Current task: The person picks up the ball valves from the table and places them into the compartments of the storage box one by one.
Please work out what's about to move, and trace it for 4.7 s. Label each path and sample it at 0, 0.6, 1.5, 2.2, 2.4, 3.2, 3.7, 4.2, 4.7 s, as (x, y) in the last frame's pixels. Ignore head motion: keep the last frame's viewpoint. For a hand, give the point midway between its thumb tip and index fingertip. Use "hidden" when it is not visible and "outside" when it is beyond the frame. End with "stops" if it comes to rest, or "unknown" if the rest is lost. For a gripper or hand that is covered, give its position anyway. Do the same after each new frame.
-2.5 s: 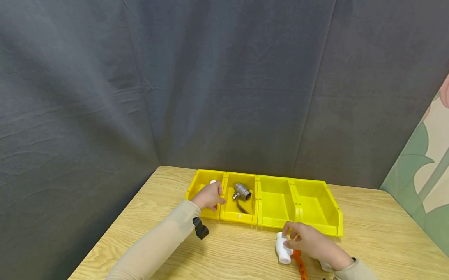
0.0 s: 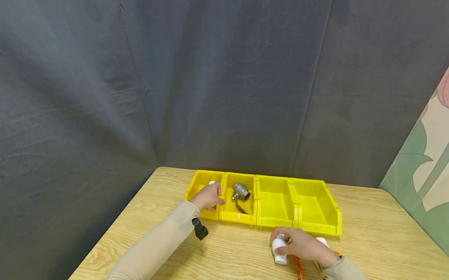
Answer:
white ball valve with orange handle: (282, 250) (282, 249) (279, 216) (273, 191) (273, 188) (270, 189) (269, 190) stops
right hand: (278, 248) (279, 245) (278, 211) (274, 184) (273, 182) (270, 184) (269, 185) stops

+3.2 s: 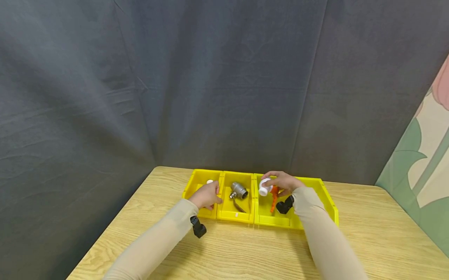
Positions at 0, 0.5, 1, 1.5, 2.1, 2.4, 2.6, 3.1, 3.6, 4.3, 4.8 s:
white ball valve with orange handle: (267, 187) (266, 188) (265, 190) (265, 191) (265, 196) stops
right hand: (267, 182) (266, 183) (265, 184) (264, 186) (264, 191) stops

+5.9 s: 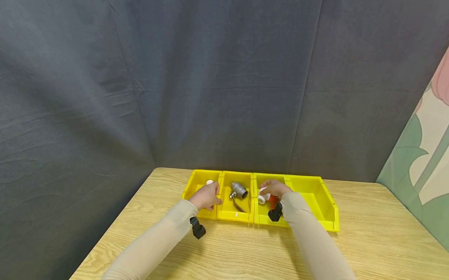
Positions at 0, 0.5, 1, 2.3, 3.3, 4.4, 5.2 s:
right hand: (266, 192) (266, 192) (266, 191) (283, 190) (318, 225) (324, 246) (322, 248)

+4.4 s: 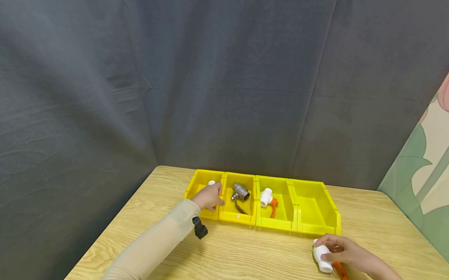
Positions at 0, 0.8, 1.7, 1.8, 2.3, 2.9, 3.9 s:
white ball valve with orange handle: (325, 257) (324, 257) (322, 256) (321, 256) (319, 250) (314, 222) (310, 189)
right hand: (325, 251) (323, 253) (321, 253) (320, 252) (318, 246) (313, 217) (310, 186)

